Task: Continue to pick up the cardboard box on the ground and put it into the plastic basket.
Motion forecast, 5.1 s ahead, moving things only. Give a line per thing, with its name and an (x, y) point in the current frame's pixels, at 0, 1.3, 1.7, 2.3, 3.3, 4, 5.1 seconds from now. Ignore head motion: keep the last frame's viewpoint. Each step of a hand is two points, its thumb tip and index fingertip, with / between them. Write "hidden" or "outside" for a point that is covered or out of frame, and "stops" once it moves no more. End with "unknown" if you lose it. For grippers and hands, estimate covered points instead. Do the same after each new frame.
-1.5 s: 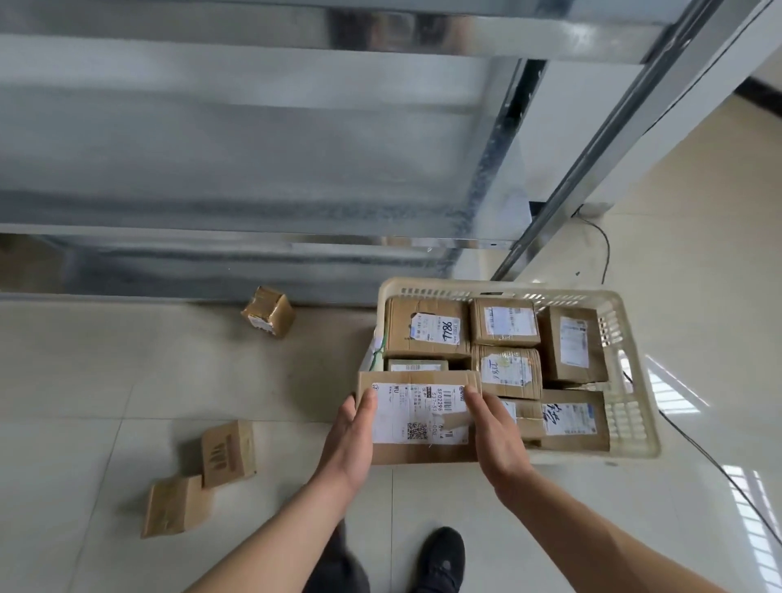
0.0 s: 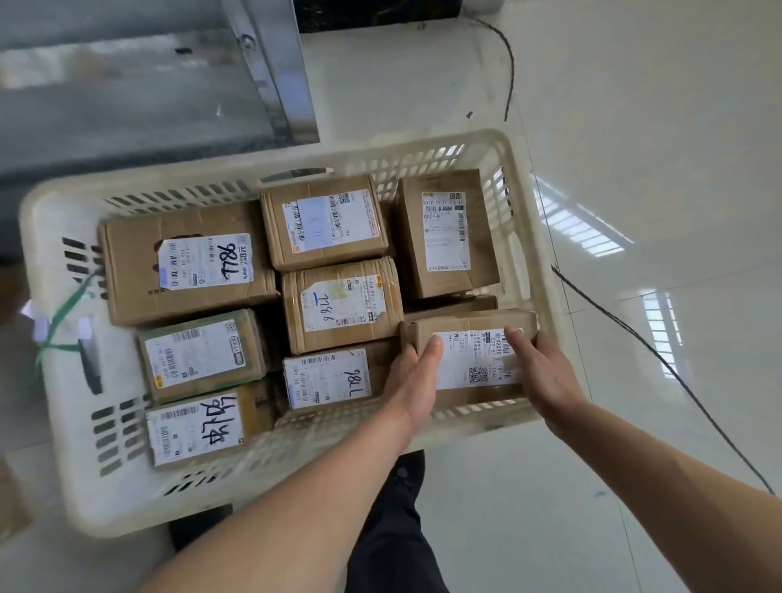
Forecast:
left hand: (436, 331)/(423, 332) (373, 341)/(378, 342) outside/(8, 362) unknown
right hand: (506, 324)/(507, 343) (456, 326)/(474, 335) (176, 333)/(245, 334) unknown

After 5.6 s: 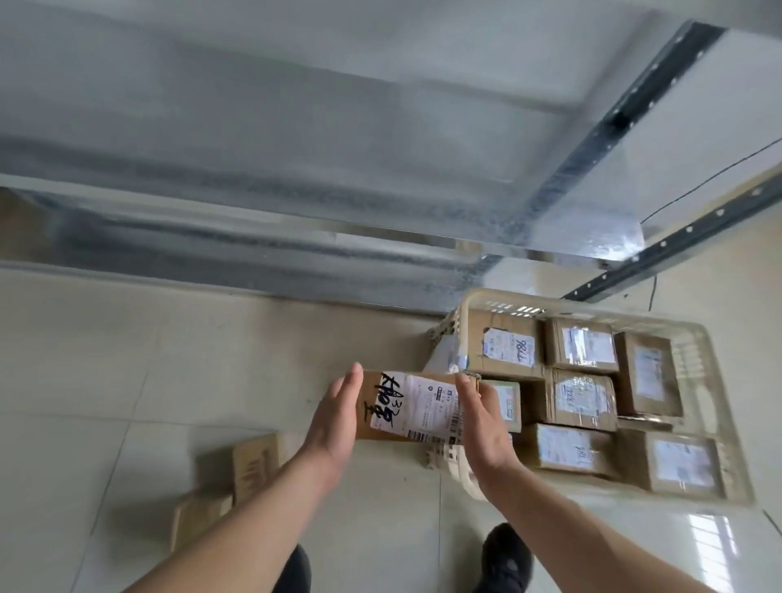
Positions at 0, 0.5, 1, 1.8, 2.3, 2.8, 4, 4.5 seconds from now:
narrow cardboard box with black handwriting: (412, 406) (544, 393) (519, 322) (510, 402) (499, 396) (503, 398) hidden hidden
left hand: (361, 362)/(375, 378) (550, 353)/(520, 360) (527, 299)/(494, 302) (504, 387)/(468, 383) (510, 413)/(481, 387) (506, 404)/(487, 377) (172, 485)/(194, 484) (235, 446)/(246, 452)
right hand: (457, 367)/(458, 373) (590, 366)/(580, 377) (563, 306)/(539, 311) (549, 383)/(536, 391) (535, 387)/(528, 381) (537, 371)/(550, 358) (243, 451)/(265, 434) (279, 439)/(274, 456)

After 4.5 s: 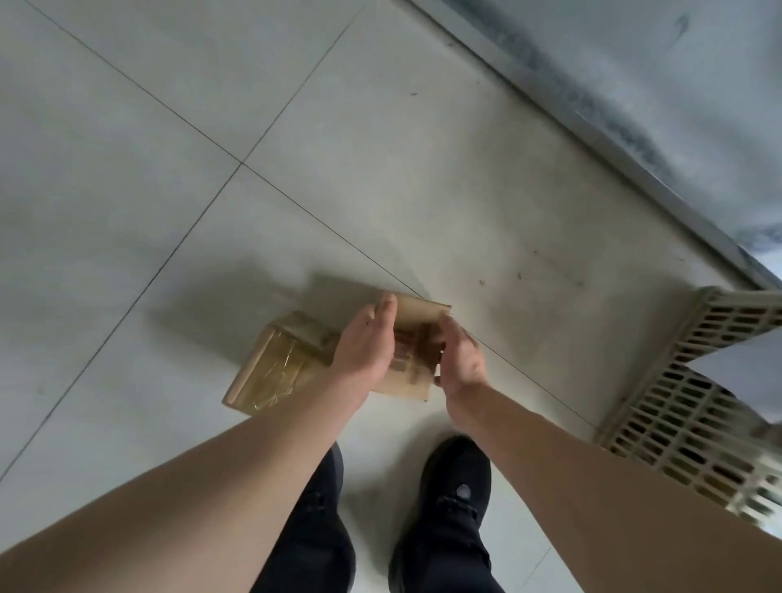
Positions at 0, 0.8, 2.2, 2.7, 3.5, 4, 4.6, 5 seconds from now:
printed cardboard box with red-marked label: (409, 346) (478, 352) (486, 360) outside outside outside outside outside
left hand: (390, 290)/(385, 304) (443, 361)/(458, 349) (448, 363)/(452, 342) unknown
right hand: (443, 317)/(426, 336) (522, 312)/(493, 340) (545, 371)/(523, 338) outside outside outside outside outside

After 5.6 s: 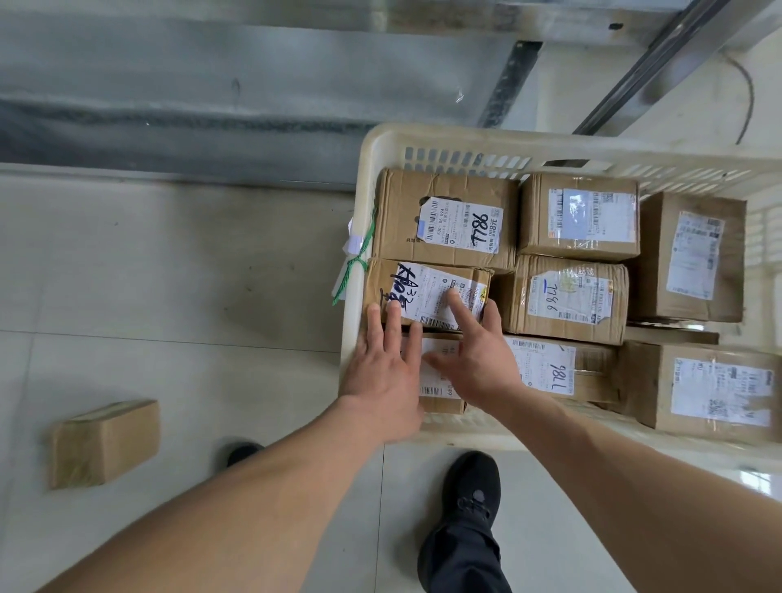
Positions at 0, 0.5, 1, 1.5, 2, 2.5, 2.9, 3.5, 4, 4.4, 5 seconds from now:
cardboard box with yellowish tape: (104, 444) (104, 444) (104, 444) (103, 445) (35, 430) (35, 366) (423, 383) (550, 376) (535, 375) (534, 375) (540, 379)
left hand: (419, 391)/(414, 313) (342, 431)/(330, 358) outside (68, 477)/(51, 478) outside outside (342, 402)/(335, 372) (532, 386)/(491, 327) (517, 403)/(523, 334) (519, 410)/(519, 349) (528, 421)/(529, 370)
right hand: (427, 356)/(447, 287) (374, 356)/(382, 279) (68, 435)/(84, 381) (62, 443)/(69, 405) outside/(14, 403) outside/(47, 292) (438, 327)/(491, 338) (592, 367)/(597, 347) (553, 395)/(592, 342) (561, 399)/(592, 337) (553, 369)/(578, 315)

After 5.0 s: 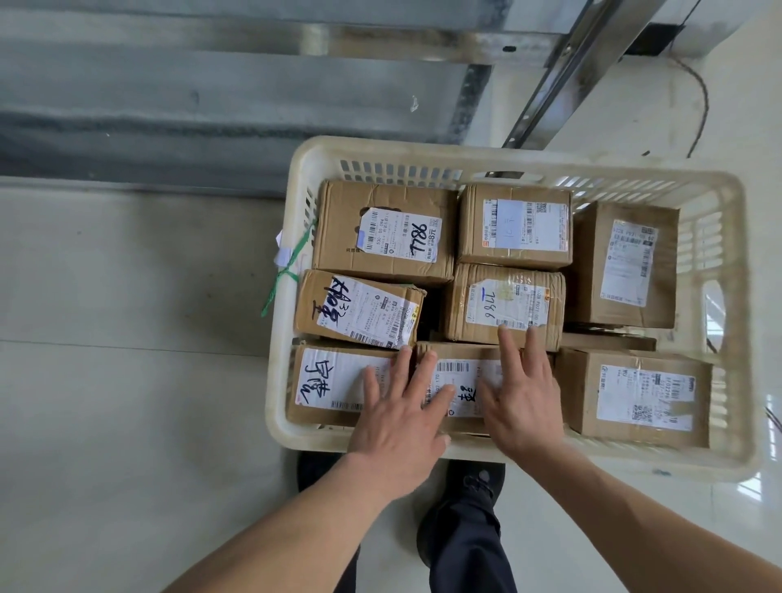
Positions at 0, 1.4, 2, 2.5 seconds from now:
left hand: (447, 428)/(453, 378) (413, 388)/(394, 303) (442, 289)/(419, 255) (411, 411)/(389, 316)
right hand: (477, 376)/(503, 324) (447, 285)/(474, 231) (540, 313)/(576, 273) (560, 389)/(593, 334)

